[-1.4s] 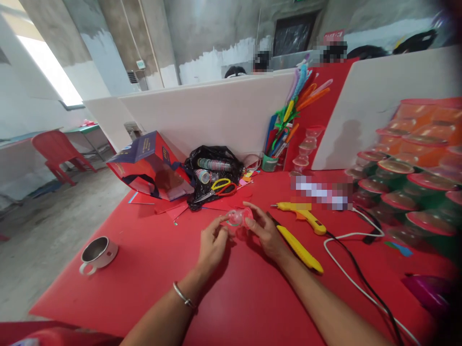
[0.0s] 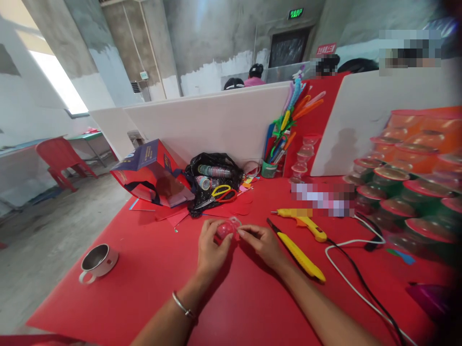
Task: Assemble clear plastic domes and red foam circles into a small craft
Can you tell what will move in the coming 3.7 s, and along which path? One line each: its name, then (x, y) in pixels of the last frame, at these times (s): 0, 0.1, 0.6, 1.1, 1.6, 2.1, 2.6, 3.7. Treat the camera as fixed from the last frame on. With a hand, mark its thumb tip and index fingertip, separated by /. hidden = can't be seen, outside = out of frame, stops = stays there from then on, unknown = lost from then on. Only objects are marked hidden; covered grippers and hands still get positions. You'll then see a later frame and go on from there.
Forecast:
clear plastic dome with pink rim: (225, 231) (225, 231) (225, 227) (233, 231) stops
left hand: (229, 234)/(229, 225) (229, 234)/(229, 225) (230, 230)/(225, 223) (236, 231)/(233, 228) (233, 230)/(233, 227) (234, 229)/(229, 231) (241, 235)/(232, 228) (237, 237)/(233, 228)
right hand: (239, 232)/(236, 233) (239, 232)/(236, 233) (240, 234)/(234, 221) (232, 246)/(231, 220) (236, 238)/(235, 218) (235, 238)/(234, 218) (235, 237)/(233, 218) (238, 234)/(231, 219)

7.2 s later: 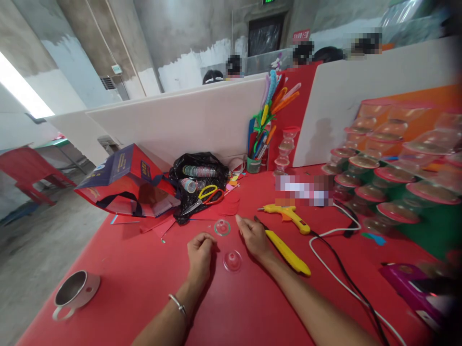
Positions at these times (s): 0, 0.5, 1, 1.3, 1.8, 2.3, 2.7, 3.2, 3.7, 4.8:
left hand: (212, 244)/(215, 244) (213, 244)/(216, 244) (214, 245)/(218, 244) (216, 247)/(221, 246) (218, 246)/(222, 244) (237, 267)/(237, 249) (237, 272)/(239, 250) (240, 274)/(240, 249) (236, 276)/(239, 248) (237, 267)/(237, 251)
right hand: (239, 217)/(247, 234) (238, 218)/(247, 236) (235, 221)/(245, 238) (234, 223)/(243, 241) (239, 225)/(246, 243) (237, 227)/(242, 243) stops

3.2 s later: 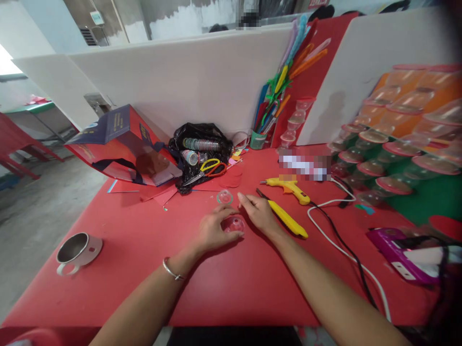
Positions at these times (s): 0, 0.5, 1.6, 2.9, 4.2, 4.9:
clear plastic dome with pink rim: (235, 225) (237, 225) (236, 224) (221, 207) (218, 207) (237, 221)
yellow utility knife: (285, 217) (285, 217) (285, 217) (276, 210) (194, 208) (194, 208)
left hand: (243, 235)/(243, 214) (238, 237)/(242, 213) (241, 228)/(240, 215) (225, 207)/(225, 206) (222, 210)/(219, 204) (236, 225)/(234, 213)
right hand: (240, 195)/(242, 210) (239, 196)/(242, 210) (240, 194)/(242, 211) (281, 218)/(281, 205) (266, 202)/(264, 194) (280, 188)/(295, 182)

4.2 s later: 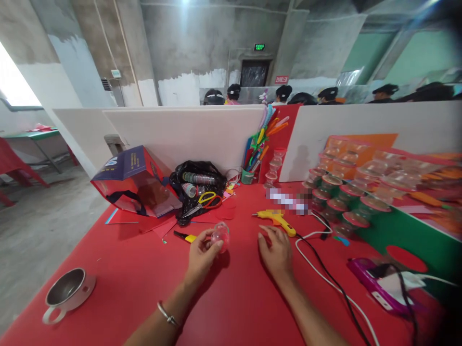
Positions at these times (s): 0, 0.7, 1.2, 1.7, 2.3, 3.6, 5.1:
clear plastic dome with pink rim: (219, 238) (236, 253) (245, 265) (243, 262) (244, 259) (244, 262) (244, 262)
yellow hot glue gun: (276, 218) (276, 215) (276, 216) (268, 213) (263, 216) (250, 225) (261, 217)
left hand: (224, 240)/(220, 235) (237, 256)/(234, 244) (252, 270)/(250, 255) (248, 265)/(243, 252) (247, 263)/(245, 251) (236, 230)/(238, 229) unknown
right hand: (261, 235)/(258, 227) (272, 221)/(284, 215) (273, 221)/(286, 219) (268, 218)/(269, 216) (266, 218)/(262, 225) (248, 237)/(248, 240) (254, 226)/(257, 230)

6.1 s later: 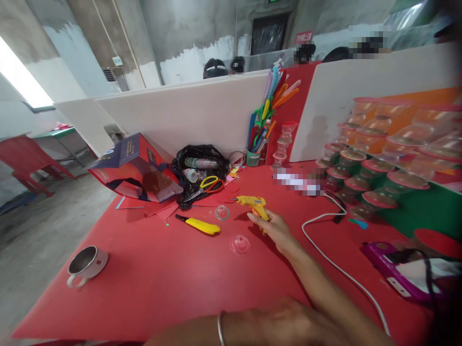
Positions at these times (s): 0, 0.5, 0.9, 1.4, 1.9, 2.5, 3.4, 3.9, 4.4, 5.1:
clear plastic dome with green rim: (222, 212) (222, 212) (222, 212) (218, 201) (209, 211) (216, 210) (211, 210) (207, 209) (224, 221) (224, 216)
yellow hot glue gun: (256, 204) (256, 204) (256, 203) (258, 201) (259, 202) (284, 199) stops
left hand: outside (283, 298)/(296, 308) (217, 213)/(217, 207) (218, 203)/(214, 197) (202, 205)/(207, 207) (209, 210)/(210, 205) (206, 212)/(204, 208) (203, 209)/(203, 207) (219, 218)/(221, 216) (219, 216)/(222, 213)
right hand: (248, 214)/(252, 216) (248, 214)/(252, 216) (248, 212)/(253, 216) (250, 210)/(254, 214) (251, 212)/(259, 216) (284, 204)/(292, 197) (213, 221)/(212, 221) unknown

